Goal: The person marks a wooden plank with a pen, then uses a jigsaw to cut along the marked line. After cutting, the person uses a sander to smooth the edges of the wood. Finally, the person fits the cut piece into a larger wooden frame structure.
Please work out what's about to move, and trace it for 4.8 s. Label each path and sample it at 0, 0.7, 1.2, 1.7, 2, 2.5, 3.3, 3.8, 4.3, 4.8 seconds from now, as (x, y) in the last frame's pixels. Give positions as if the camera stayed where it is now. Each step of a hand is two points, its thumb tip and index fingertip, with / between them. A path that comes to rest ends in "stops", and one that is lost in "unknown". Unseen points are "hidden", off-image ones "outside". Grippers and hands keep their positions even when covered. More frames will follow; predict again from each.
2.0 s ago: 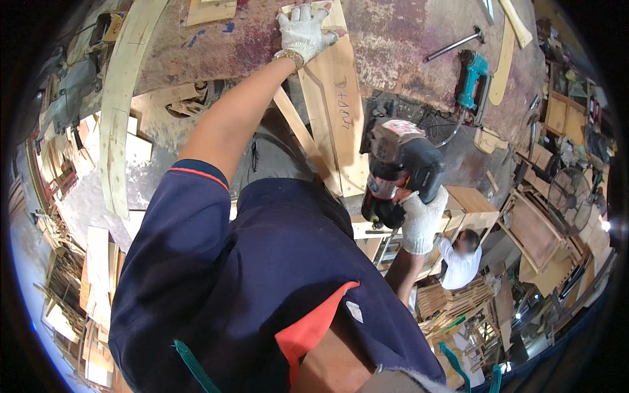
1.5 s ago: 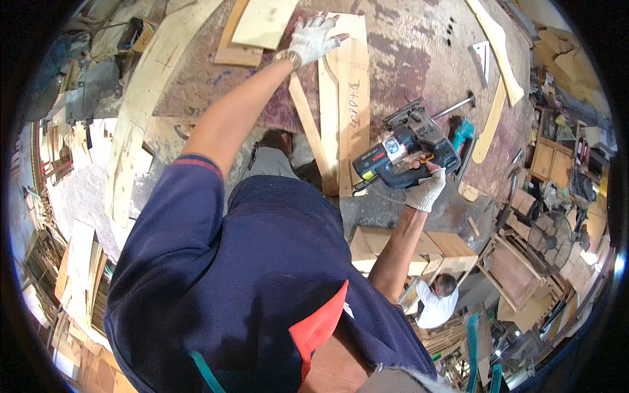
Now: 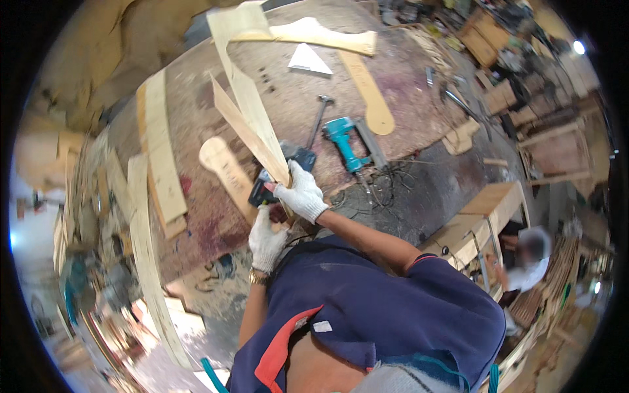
dark blue jigsaw: (291, 162) (291, 162) (270, 177) (283, 157) stops
cut wooden piece with a rounded end: (232, 179) (232, 179) (236, 196) (225, 218) (244, 304) (331, 378) (419, 387) outside outside hidden
thin wooden offcuts: (248, 113) (447, 12) hidden hidden hidden hidden hidden hidden hidden hidden
left hand: (288, 221)/(271, 208) (259, 226)/(238, 225) (272, 238)/(247, 236) (236, 266)/(228, 265) (252, 343)/(249, 338) (342, 370)/(344, 367) (420, 367)/(423, 364) outside (353, 379)/(350, 371) (326, 343)/(328, 339)
right hand: (269, 186)/(284, 173) (449, 8)/(460, 16) (254, 205)/(251, 203) (288, 246)/(287, 241) (274, 286)/(274, 281) (262, 351)/(262, 348) (288, 327)/(284, 325) (280, 320)/(275, 318) (297, 279)/(292, 272) (294, 272)/(293, 262)

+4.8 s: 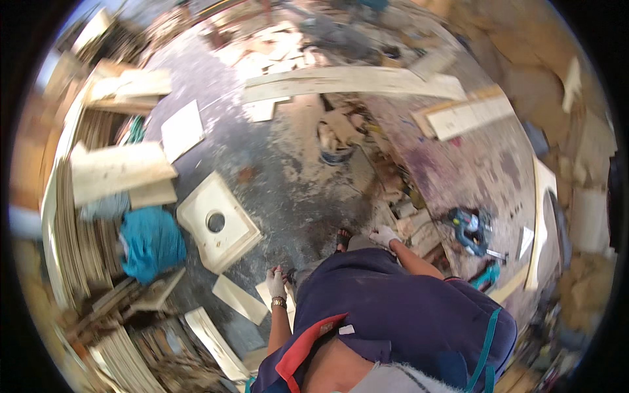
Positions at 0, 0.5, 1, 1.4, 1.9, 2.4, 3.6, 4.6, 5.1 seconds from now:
short plank with a drawn outline: (432, 64) (432, 64) (432, 64) (440, 69) (465, 107) (467, 192) (479, 192) (429, 148) (416, 149)
long pale plank: (471, 115) (471, 115) (471, 115) (471, 115) (471, 115) (472, 119) (423, 159) (449, 162) (444, 163)
left hand: (278, 265)/(278, 266) (342, 172)/(338, 170) (402, 87)/(403, 92) (422, 69)/(426, 76) (434, 126)/(435, 130) (433, 126)/(425, 112) (335, 142)/(337, 145) (361, 132)/(352, 122) (364, 147)/(352, 128)
right hand: (368, 237)/(373, 235) (426, 226)/(420, 235) (467, 231)/(453, 236) (473, 242)/(459, 246) (461, 178)/(453, 176) (452, 209)/(450, 208) (472, 208)/(464, 211) (431, 168)/(432, 169) (448, 192)/(462, 172)

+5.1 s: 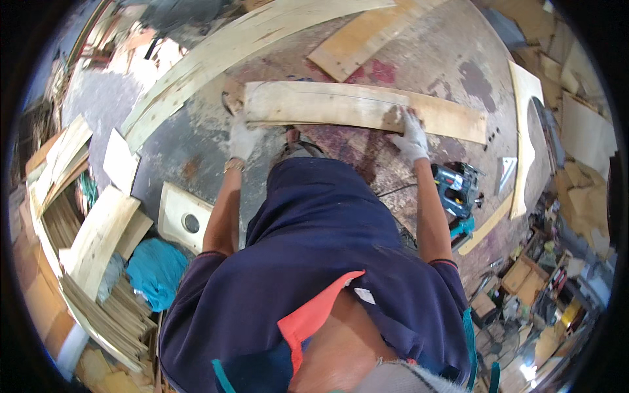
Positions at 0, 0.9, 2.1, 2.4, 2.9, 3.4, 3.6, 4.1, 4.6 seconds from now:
left hand: (263, 128)/(243, 111) (254, 123)/(244, 105) (247, 125)/(240, 118) (254, 124)/(242, 118) (261, 123)/(243, 115) (289, 112)/(278, 107) (301, 115)/(295, 104) (346, 102)/(349, 95) (345, 89)/(352, 102)
right hand: (388, 137)/(402, 106) (401, 131)/(405, 112) (404, 131)/(403, 112) (407, 132)/(407, 114) (439, 116)/(443, 92) unknown

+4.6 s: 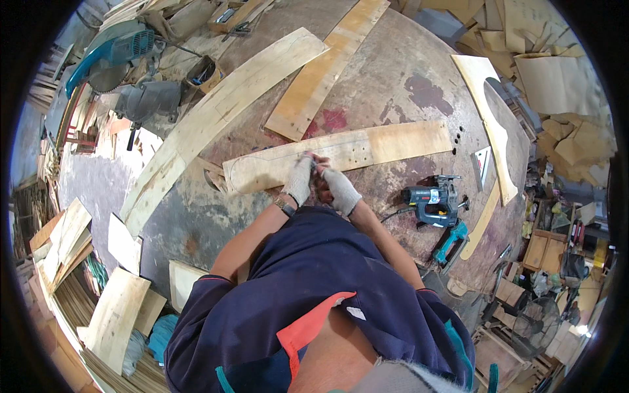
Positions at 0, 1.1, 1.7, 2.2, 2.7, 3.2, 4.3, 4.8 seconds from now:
blue and white pen: (319, 165) (322, 159) (314, 166) (319, 164) (324, 161) (328, 162) (347, 155) (370, 160)
left hand: (303, 146)/(312, 156) (271, 147)/(263, 143) (274, 147)/(266, 144) (273, 144)/(266, 141) (273, 143)/(266, 141) (272, 144)/(265, 142) (273, 144)/(266, 142) (276, 145)/(271, 146)
right hand: (318, 167)/(316, 177) (306, 157)/(305, 157) (302, 169)/(304, 164) (307, 164)/(312, 163) (308, 162)/(313, 159) (315, 161)/(319, 159) (333, 153)/(336, 152) (353, 151)/(355, 150)

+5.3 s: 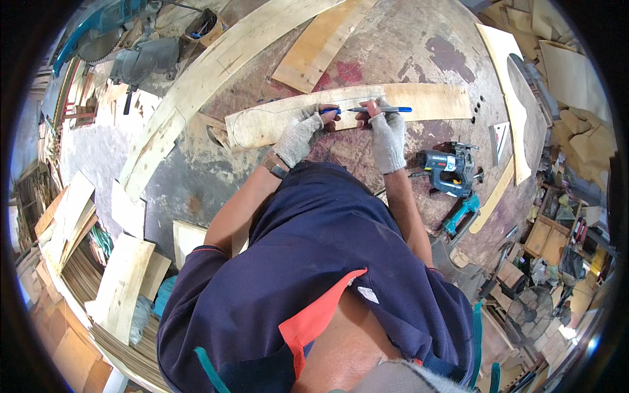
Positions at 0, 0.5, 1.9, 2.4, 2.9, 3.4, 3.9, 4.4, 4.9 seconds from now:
long pale plank: (350, 104) (350, 104) (348, 108) (351, 109) (353, 106) (348, 106) (354, 105) (350, 108) (365, 105)
blue and white pen: (383, 109) (351, 139) hidden hidden hidden hidden hidden hidden hidden
blue pen cap: (330, 111) (328, 142) hidden hidden hidden hidden hidden hidden hidden
left hand: (329, 114)/(334, 109) (327, 147)/(327, 144) (244, 158)/(232, 137) (242, 155)/(237, 137) (242, 154)/(237, 137) (240, 154)/(235, 137) (242, 153)/(238, 142) (242, 145)/(225, 139) (241, 131)/(236, 135)
right hand: (371, 102)/(362, 106) (350, 134)/(344, 139) (575, 185)/(573, 158) unknown

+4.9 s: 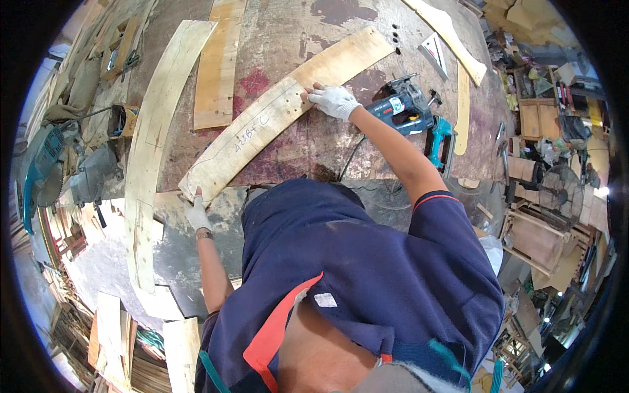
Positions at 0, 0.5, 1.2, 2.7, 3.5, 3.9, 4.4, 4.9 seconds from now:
short plank with a drawn outline: (246, 138) (239, 138) (240, 138) (258, 128) (249, 141) (248, 99) (254, 145) (255, 141)
long pale plank: (287, 100) (274, 109) (274, 109) (283, 104) (276, 112) (269, 44) (207, 173) (219, 162)
left hand: (198, 188)/(198, 193) (195, 194)/(192, 197) (192, 199)/(195, 196) (210, 210)/(210, 203) (192, 186)/(192, 195) (198, 198)/(183, 203) (191, 189)/(196, 181) (203, 194)/(178, 204)
right hand: (316, 102)/(302, 95) (317, 101)/(304, 92) (319, 101)/(305, 92) (287, 99)/(284, 105) (283, 125)/(276, 138) (240, 105)/(243, 83) (219, 127)/(221, 104) (333, 114)/(340, 104)

